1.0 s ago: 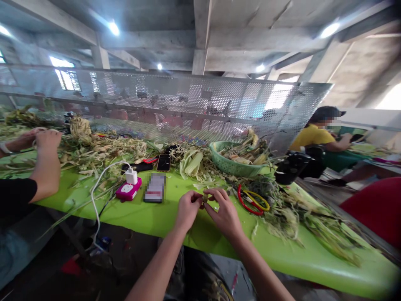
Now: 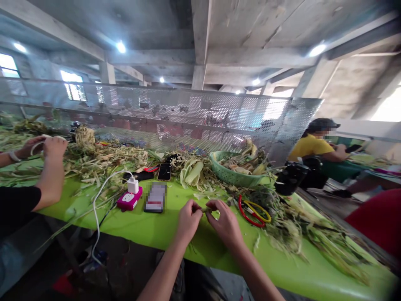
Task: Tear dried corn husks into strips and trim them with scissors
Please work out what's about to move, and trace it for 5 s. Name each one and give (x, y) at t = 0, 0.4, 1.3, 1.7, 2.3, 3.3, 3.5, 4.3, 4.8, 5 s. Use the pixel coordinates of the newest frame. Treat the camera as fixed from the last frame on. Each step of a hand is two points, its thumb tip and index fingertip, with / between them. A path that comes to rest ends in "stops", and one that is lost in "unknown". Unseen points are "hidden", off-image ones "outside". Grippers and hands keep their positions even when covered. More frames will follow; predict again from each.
knotted bunch of corn husk strips: (204, 211) (204, 209) (206, 208) (206, 209) (209, 207) (215, 217) (210, 212) (206, 211) (211, 212) (214, 215)
left hand: (200, 210)/(201, 210) (204, 206)/(202, 208) (203, 206)/(203, 206) (200, 207)/(205, 206) (210, 209)/(212, 211) (217, 221)/(220, 224) (212, 212)/(213, 216) (207, 207)/(210, 212) (212, 212)/(213, 217) (215, 213)/(215, 218)
right hand: (210, 213)/(208, 207) (210, 211)/(211, 200) (213, 208)/(213, 212) (213, 208)/(213, 213) (215, 206)/(212, 208) (215, 207)/(216, 208) (219, 203)/(218, 202) (216, 206)/(216, 214) (215, 205)/(216, 211) (217, 204)/(219, 211)

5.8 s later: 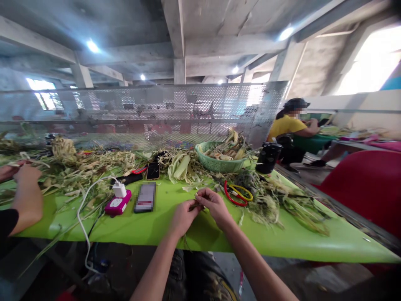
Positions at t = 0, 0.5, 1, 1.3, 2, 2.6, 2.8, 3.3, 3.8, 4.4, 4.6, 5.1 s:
knotted bunch of corn husk strips: (199, 204) (194, 199) (194, 200) (196, 200) (191, 195) (191, 197) (193, 198) (191, 197) (188, 200) (194, 200) stops
left hand: (204, 205)/(206, 204) (195, 197)/(197, 203) (194, 198)/(196, 199) (198, 201)/(198, 204) (192, 197)/(194, 196) (191, 196)/(191, 198) (190, 195)/(190, 196) (192, 197)/(192, 195) (190, 196)/(189, 196) (192, 197)/(192, 196) (195, 200)/(193, 197) (198, 204)/(195, 195)
right hand: (197, 197)/(199, 198) (198, 192)/(198, 193) (198, 194)/(201, 199) (199, 193)/(203, 198) (196, 195)/(197, 200) (197, 194)/(200, 199) (198, 196)/(201, 195) (194, 202)/(194, 204) (191, 204)/(193, 211) (197, 198)/(198, 195) (197, 198)/(199, 201) (198, 196)/(200, 202)

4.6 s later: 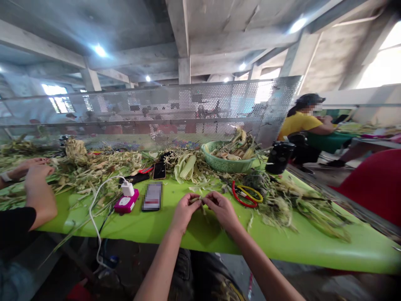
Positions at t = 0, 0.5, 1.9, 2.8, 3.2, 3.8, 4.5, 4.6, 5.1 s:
right hand: (204, 198)/(206, 201) (205, 197)/(207, 203) (206, 198)/(210, 198) (205, 206)/(198, 201) (202, 201)/(202, 201) (202, 201)/(203, 202) (205, 199)/(206, 197) (205, 199)/(207, 197) (206, 199)/(208, 194)

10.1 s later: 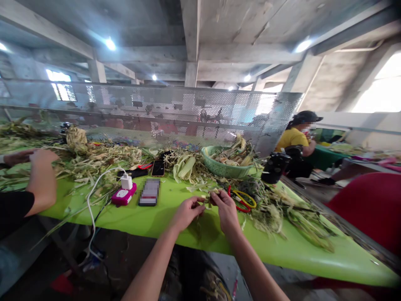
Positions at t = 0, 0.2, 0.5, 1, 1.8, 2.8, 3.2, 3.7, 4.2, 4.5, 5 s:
knotted bunch of corn husk strips: (206, 202) (208, 201) (213, 204) (207, 205) (198, 196) (195, 200) (197, 203) (202, 200) (200, 200) (199, 200) (191, 207)
left hand: (206, 205)/(206, 204) (204, 203)/(207, 206) (207, 211)/(208, 211) (195, 194)/(198, 194) (197, 193)/(195, 194) (195, 193)/(193, 195) (199, 195)/(197, 198) (203, 202)/(203, 200) (202, 200)/(200, 199) (202, 199)/(199, 198) (196, 198)/(191, 187)
right hand: (212, 192)/(212, 198) (215, 191)/(215, 197) (216, 191)/(218, 199) (208, 194)/(209, 199) (200, 199)/(202, 202) (200, 198)/(201, 202) (203, 197)/(205, 200) (207, 195)/(208, 195) (202, 198)/(204, 195) (202, 198)/(205, 196) (223, 191)/(223, 191)

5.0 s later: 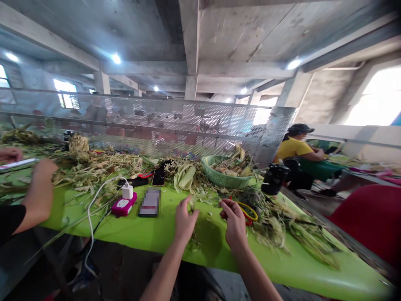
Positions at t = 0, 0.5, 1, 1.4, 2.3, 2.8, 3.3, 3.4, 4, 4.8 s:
knotted bunch of corn husk strips: (192, 219) (194, 228) stops
thin pale green husk strip: hidden (201, 199) (201, 197) (203, 198) (200, 198) (199, 195) (205, 206) (205, 206) (199, 198) (176, 189)
left hand: (196, 209)/(192, 197) (188, 191)/(190, 185) (189, 193)/(190, 192) (196, 197)/(197, 204) (196, 196)/(194, 207) (193, 194)/(192, 191) (196, 205)/(196, 203) (194, 206)/(195, 204) (185, 197)/(187, 195) (177, 191)/(177, 193)
right hand: (224, 202)/(224, 202) (212, 195)/(214, 197) (216, 197)/(215, 199) (211, 201)/(207, 197) (207, 198)/(207, 199) (206, 196)/(206, 197) (244, 187)/(232, 184) (226, 191)/(220, 190) (213, 202)/(211, 200) (207, 204)/(206, 205)

